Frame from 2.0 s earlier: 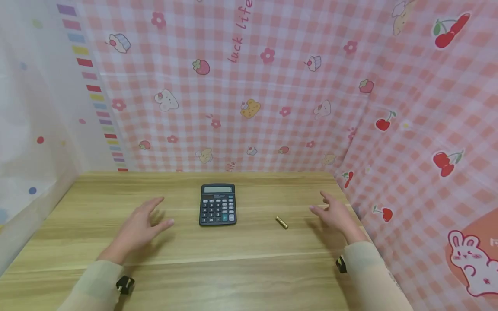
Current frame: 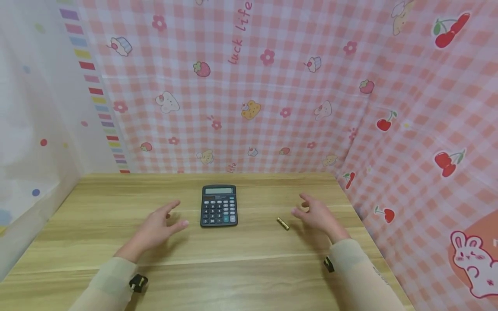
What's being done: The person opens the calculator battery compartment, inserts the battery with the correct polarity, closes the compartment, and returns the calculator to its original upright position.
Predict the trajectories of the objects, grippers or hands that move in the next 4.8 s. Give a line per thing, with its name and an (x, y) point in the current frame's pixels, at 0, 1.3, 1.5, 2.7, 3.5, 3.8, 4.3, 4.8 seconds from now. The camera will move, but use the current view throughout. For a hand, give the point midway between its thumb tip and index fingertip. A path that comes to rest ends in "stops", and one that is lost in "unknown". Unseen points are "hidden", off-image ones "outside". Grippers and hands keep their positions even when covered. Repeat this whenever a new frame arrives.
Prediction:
left hand: (187, 208) (195, 211) (195, 211) (202, 212) (205, 212) stops
right hand: (293, 200) (283, 201) (281, 201) (269, 200) (250, 203) (246, 204) (242, 203) (240, 201)

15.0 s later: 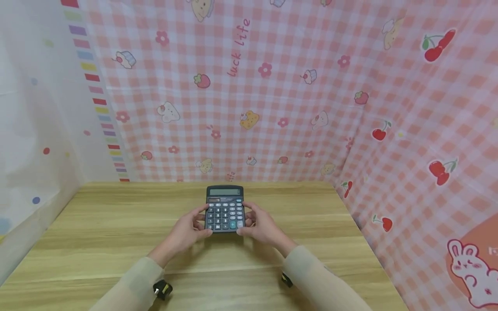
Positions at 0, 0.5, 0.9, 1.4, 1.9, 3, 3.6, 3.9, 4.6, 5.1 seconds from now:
black desktop calculator: (225, 209) (226, 209) (226, 209) (226, 210) (225, 211) (227, 217) (229, 211) (229, 212) (226, 215) (227, 220)
right hand: (238, 213) (240, 214) (240, 214) (240, 215) (241, 210) (243, 214) (244, 213) (244, 213) (244, 210) (248, 211)

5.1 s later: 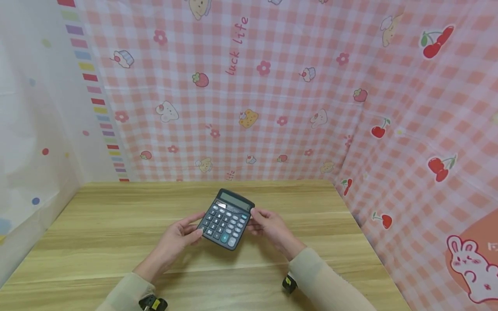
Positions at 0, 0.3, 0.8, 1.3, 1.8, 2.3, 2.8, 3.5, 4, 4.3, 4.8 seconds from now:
black desktop calculator: (226, 219) (226, 222) (226, 223) (225, 222) (226, 222) (226, 222) (225, 221) (226, 226) (227, 227) (227, 227) (227, 235)
left hand: (204, 219) (204, 220) (203, 222) (202, 223) (203, 225) (202, 223) (202, 221) (203, 224) (203, 227) (206, 226) (209, 232)

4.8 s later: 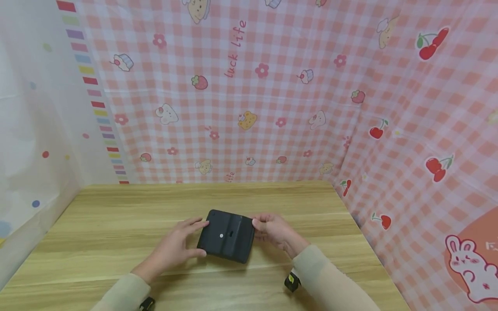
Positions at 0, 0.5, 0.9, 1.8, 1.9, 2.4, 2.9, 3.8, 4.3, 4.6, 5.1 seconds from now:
left hand: (209, 234) (212, 241) (215, 244) (218, 243) (218, 242) (218, 241) (215, 238) (217, 238) (217, 237) (219, 234) (220, 233)
right hand: (248, 220) (247, 222) (246, 223) (244, 219) (245, 218) (244, 219) (243, 224) (240, 243) (241, 241) stops

